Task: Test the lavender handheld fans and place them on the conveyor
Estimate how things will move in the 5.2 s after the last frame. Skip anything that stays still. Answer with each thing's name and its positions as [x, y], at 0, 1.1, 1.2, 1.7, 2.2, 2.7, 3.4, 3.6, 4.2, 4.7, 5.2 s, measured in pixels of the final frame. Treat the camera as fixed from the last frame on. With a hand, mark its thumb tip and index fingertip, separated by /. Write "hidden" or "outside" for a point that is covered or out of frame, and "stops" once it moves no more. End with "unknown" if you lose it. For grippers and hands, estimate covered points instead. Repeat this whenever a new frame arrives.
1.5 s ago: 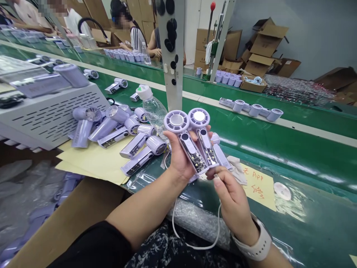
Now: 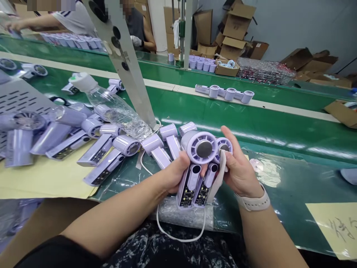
lavender handheld fan: [195, 164] [205, 183] [203, 175] [181, 130] [187, 136] [189, 137] [188, 137] [190, 138] [192, 140] [194, 143] [193, 143]
lavender handheld fan: [213, 168] [218, 193] [219, 184] [225, 141] [225, 140] [225, 140] [221, 143] [219, 142] [220, 143] [220, 150] [225, 151]
white wiping cloth: [218, 176] [223, 162] [233, 150] hidden hidden hidden hidden hidden hidden hidden hidden
left hand: [183, 154]/[202, 179] [206, 158]/[207, 192] [196, 153]/[203, 186] [186, 142]/[195, 139] [197, 154]/[195, 144] [198, 156]/[197, 141] [197, 148]/[192, 142] [199, 151]/[195, 147] [199, 153]/[195, 149] [186, 139]/[187, 138] [200, 149]/[200, 146]
right hand: [221, 150]/[221, 133] [224, 142]/[211, 151] [233, 138]/[225, 139] [208, 163]/[212, 147] [214, 155]/[214, 147] [214, 157]/[214, 147] [216, 151]/[212, 151] [215, 154]/[211, 151] [215, 154]/[211, 148] [227, 145]/[210, 146] [231, 143]/[216, 154]

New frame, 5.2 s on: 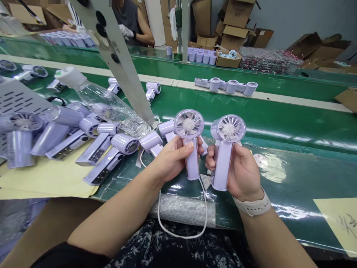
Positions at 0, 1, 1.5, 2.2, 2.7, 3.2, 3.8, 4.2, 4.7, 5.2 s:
lavender handheld fan: [190, 140] [203, 141] hidden [253, 161] hidden hidden hidden hidden hidden hidden
lavender handheld fan: [226, 147] [236, 147] hidden hidden hidden hidden hidden hidden hidden hidden
lavender handheld fan: [167, 130] [167, 130] [167, 130] [167, 130] [174, 123] [166, 129] [139, 121] [132, 123] [130, 123] [130, 126]
lavender handheld fan: [200, 144] [200, 144] [200, 144] [200, 144] [200, 144] [190, 133] [147, 114] [137, 112] [140, 113] [138, 109]
white charging cable: [183, 237] [183, 237] [183, 237] [183, 237] [183, 237] [183, 237] [173, 237] [171, 239] [170, 240] [173, 238]
left hand: [197, 146]/[198, 142] [201, 158]/[199, 137] unknown
right hand: [232, 138]/[216, 150] [225, 157]/[227, 138] unknown

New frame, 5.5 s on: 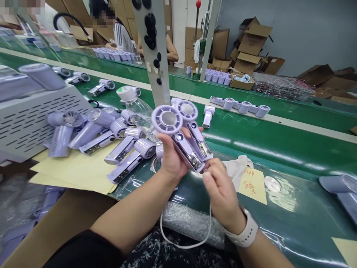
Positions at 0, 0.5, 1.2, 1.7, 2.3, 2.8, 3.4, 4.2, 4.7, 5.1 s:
lavender handheld fan: [176, 136] [213, 151] [212, 151] [212, 144] [213, 137] [214, 140] [217, 145] [213, 147] [223, 147] [222, 150]
lavender handheld fan: [193, 127] [223, 153] [225, 155] [243, 147] [237, 146] [236, 147] [236, 150] [239, 152] [239, 153] [242, 160]
white wiping cloth: [238, 169] [232, 154] [238, 161] [226, 188] stops
left hand: [157, 129]/[187, 140] [195, 137]/[210, 161] [188, 137]/[207, 164] unknown
right hand: [202, 169]/[200, 181] [236, 154]/[233, 157] [246, 151]/[240, 149] [228, 162]/[228, 153] [231, 158]/[227, 152] [228, 160]/[225, 152] [229, 157]/[226, 155] [249, 148]/[226, 157] [247, 152]/[234, 153] [251, 154]/[235, 156]

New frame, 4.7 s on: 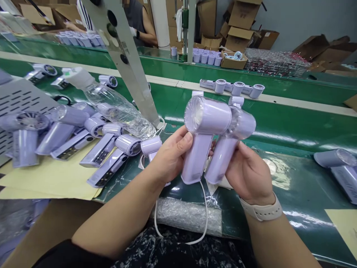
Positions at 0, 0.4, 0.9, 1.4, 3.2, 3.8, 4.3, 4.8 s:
lavender handheld fan: [202, 136] [200, 139] [207, 140] [205, 138] [184, 195] [209, 166] [217, 174] hidden
lavender handheld fan: [230, 141] [232, 149] [240, 145] [240, 146] [293, 200] [251, 175] [259, 204] hidden
left hand: [196, 135]/[201, 134] [201, 133]/[207, 143] [203, 146]/[202, 131] [209, 152]/[200, 136] [206, 238]/[192, 114] [203, 161]/[224, 133] [209, 171]/[228, 158] [202, 140]/[221, 137]
right hand: [240, 138]/[225, 140] [244, 139]/[226, 144] [244, 137]/[238, 128] [245, 144]/[237, 134] [281, 225]/[299, 127] [241, 203]/[225, 131] [229, 217]/[237, 146] unknown

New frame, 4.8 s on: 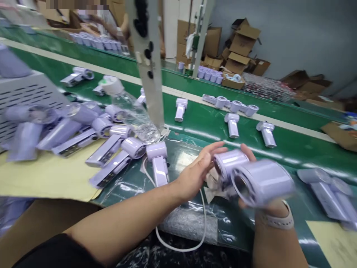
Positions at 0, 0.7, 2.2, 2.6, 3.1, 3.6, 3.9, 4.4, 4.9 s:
lavender handheld fan: [233, 124] [233, 124] [174, 131] [173, 134] [166, 134] [173, 141] [181, 133] [202, 138] [209, 140]
lavender handheld fan: [267, 133] [267, 133] [192, 127] [192, 129] [187, 129] [193, 131] [195, 126] [226, 145] [229, 145]
left hand: [209, 149]/[223, 148] [222, 168]/[230, 171] [152, 113]/[185, 135] [148, 123]/[185, 138] [143, 119]/[178, 137] [147, 130]/[187, 145] [178, 137]/[194, 140] [213, 153]/[207, 140] [217, 159]/[212, 149]

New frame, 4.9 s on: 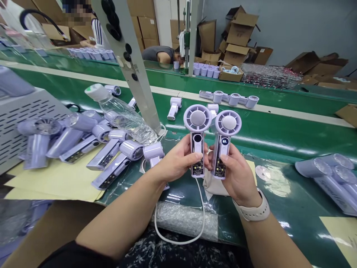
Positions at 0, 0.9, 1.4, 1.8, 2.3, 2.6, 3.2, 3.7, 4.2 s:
lavender handheld fan: [197, 136] [193, 135] [196, 138] [194, 136] [197, 136] [199, 138] [198, 143] [196, 146] [203, 145]
lavender handheld fan: [224, 140] [221, 143] [221, 143] [223, 142] [228, 146] [227, 148] [224, 148] [222, 154] [233, 149]
left hand: [206, 155]/[203, 146] [201, 146]/[198, 142] [205, 148]/[199, 144] [206, 153]/[201, 140] [207, 154]/[202, 144] [210, 156]/[202, 145] [189, 132]/[192, 140] [198, 138]/[203, 145] [201, 150]/[199, 139]
right hand: [218, 153]/[215, 147] [217, 150]/[214, 148] [216, 149]/[214, 147] [220, 149]/[215, 149] [232, 145]/[218, 150] [236, 145]/[218, 153] [232, 144]/[222, 146] [228, 149]/[219, 149] [243, 146]/[234, 138]

